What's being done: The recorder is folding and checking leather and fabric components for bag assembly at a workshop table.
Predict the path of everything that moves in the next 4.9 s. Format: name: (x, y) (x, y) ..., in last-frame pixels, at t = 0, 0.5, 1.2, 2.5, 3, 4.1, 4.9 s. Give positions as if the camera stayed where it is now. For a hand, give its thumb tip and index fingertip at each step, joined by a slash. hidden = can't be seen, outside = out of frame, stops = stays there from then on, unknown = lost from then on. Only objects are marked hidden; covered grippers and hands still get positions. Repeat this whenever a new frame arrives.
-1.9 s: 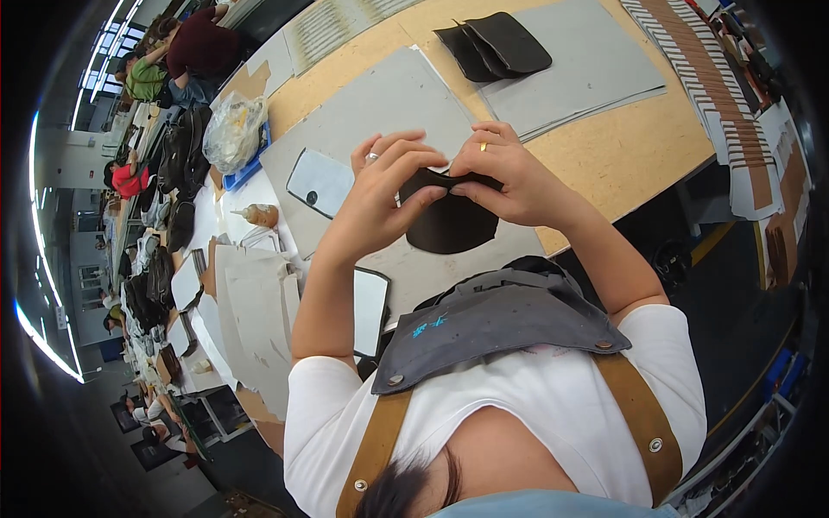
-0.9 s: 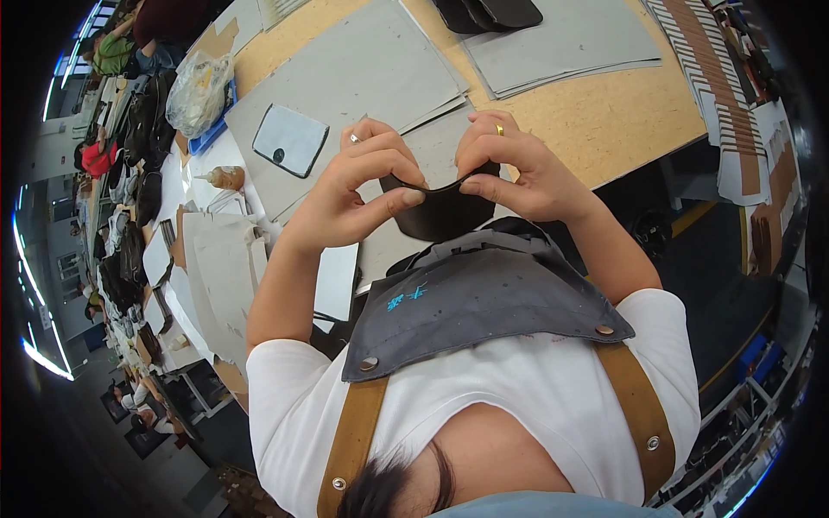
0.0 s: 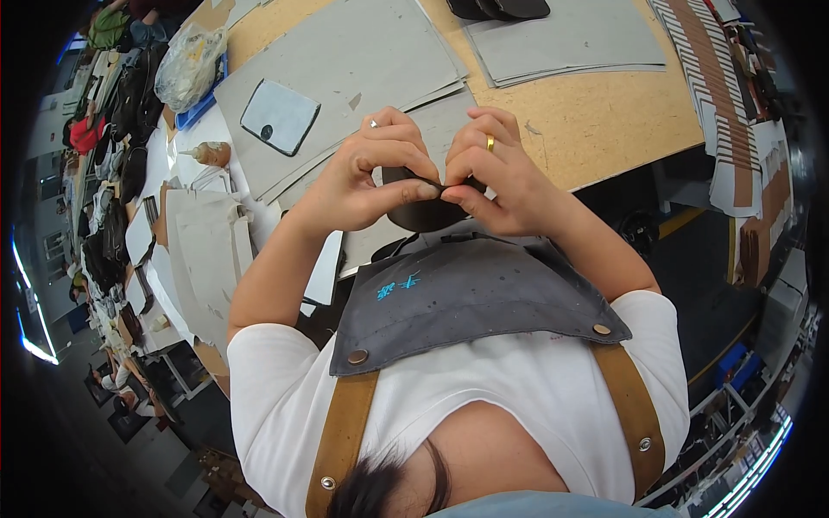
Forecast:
dark leather panel: (427, 210) (432, 212) (407, 183) (431, 58) (382, 147) (410, 160) (415, 190)
left hand: (431, 199)/(427, 188) (422, 203)/(413, 191) (426, 175)/(423, 165) (338, 100)/(332, 84) (349, 149)/(356, 132) (375, 151)/(378, 138) (389, 151)/(398, 154)
right hand: (451, 193)/(455, 181) (469, 197)/(471, 190) (441, 174)/(449, 168) (554, 78)/(545, 76) (466, 119)/(467, 83) (455, 135)/(450, 129) (440, 167)/(437, 158)

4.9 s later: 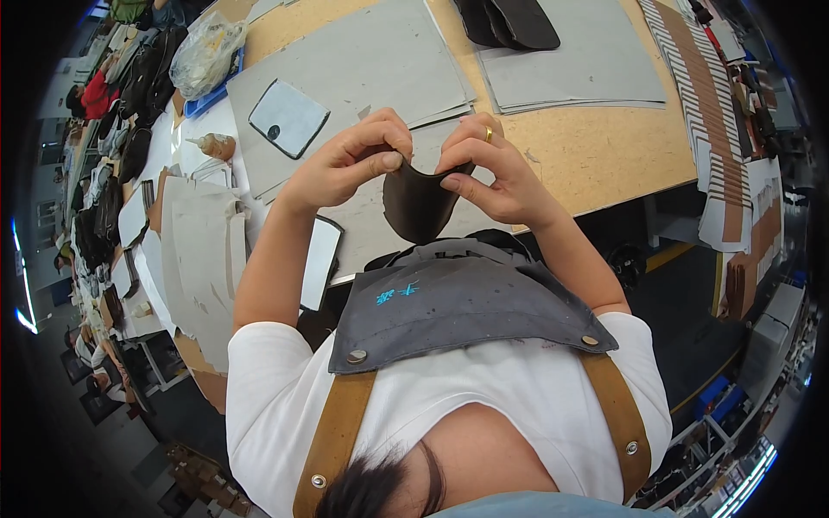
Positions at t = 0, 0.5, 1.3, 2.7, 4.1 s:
dark leather panel: (420, 203) (415, 190) (410, 190) (411, 195) (469, 144)
left hand: (400, 163)/(407, 167) (419, 172)/(420, 166) (418, 179)/(409, 173) (421, 167)/(419, 154) (403, 155)/(410, 143)
right hand: (446, 184)/(444, 175) (437, 174)/(442, 170) (443, 175)/(445, 167) (458, 176)/(459, 170) (529, 157)/(534, 131)

